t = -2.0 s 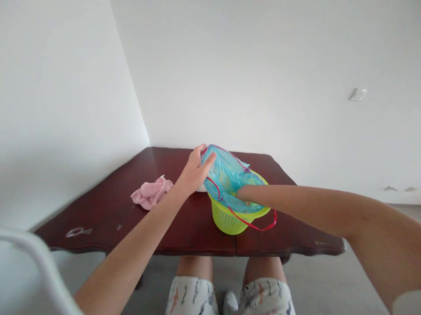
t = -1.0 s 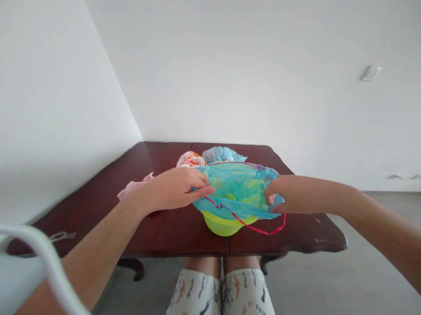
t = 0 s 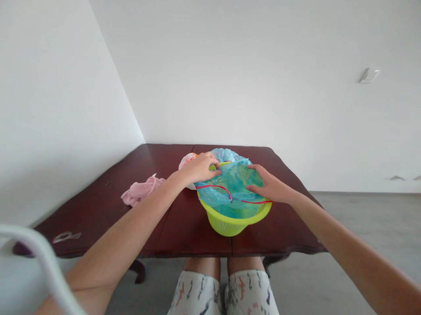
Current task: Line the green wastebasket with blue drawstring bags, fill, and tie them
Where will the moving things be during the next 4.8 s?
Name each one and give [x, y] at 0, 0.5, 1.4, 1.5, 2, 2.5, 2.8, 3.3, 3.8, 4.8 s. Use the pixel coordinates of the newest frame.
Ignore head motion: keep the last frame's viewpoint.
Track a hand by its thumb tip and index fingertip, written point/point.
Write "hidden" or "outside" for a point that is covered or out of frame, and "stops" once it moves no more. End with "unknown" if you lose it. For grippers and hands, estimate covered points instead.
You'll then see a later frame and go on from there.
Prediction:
left hand: [223, 173]/[220, 171] [226, 154]/[219, 163] [191, 183]/[200, 174] [198, 211]/[206, 185] [216, 231]/[207, 226] [217, 231]/[221, 228] [210, 217]/[215, 215] [206, 204]/[213, 201] [230, 204]/[231, 206] [233, 203]/[229, 197]
right hand: [247, 187]/[247, 169] [248, 189]/[247, 170] [256, 206]/[248, 198] [254, 211]/[247, 202] [249, 226]/[257, 219] [258, 224]/[256, 226] [259, 226]/[255, 224] [276, 201]/[269, 195] [270, 211]/[268, 214] [266, 219]/[266, 223]

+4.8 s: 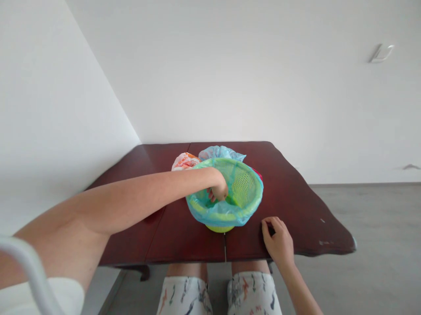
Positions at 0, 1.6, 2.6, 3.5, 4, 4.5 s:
white and orange plastic bag: [185, 164] [162, 117] hidden [221, 198] stops
left hand: [227, 205]/[223, 199] [168, 121]/[154, 111] unknown
right hand: [264, 221]/[263, 225] [263, 224]/[262, 226] [263, 223]/[262, 226] [270, 212]/[263, 216] [262, 189]/[259, 191] [260, 195]/[264, 200]

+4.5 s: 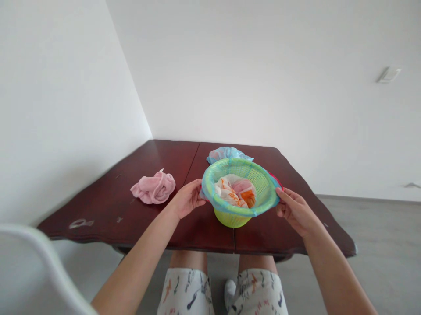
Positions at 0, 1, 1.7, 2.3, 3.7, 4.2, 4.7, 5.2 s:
left hand: [205, 181]/[205, 185] [209, 191]/[213, 183] [223, 193]/[221, 177] [223, 208]/[231, 208] [215, 171]/[211, 170] unknown
right hand: [275, 190]/[276, 197] [279, 190]/[290, 213] [278, 196]/[293, 219] [280, 204]/[287, 224] [270, 177]/[270, 179] unknown

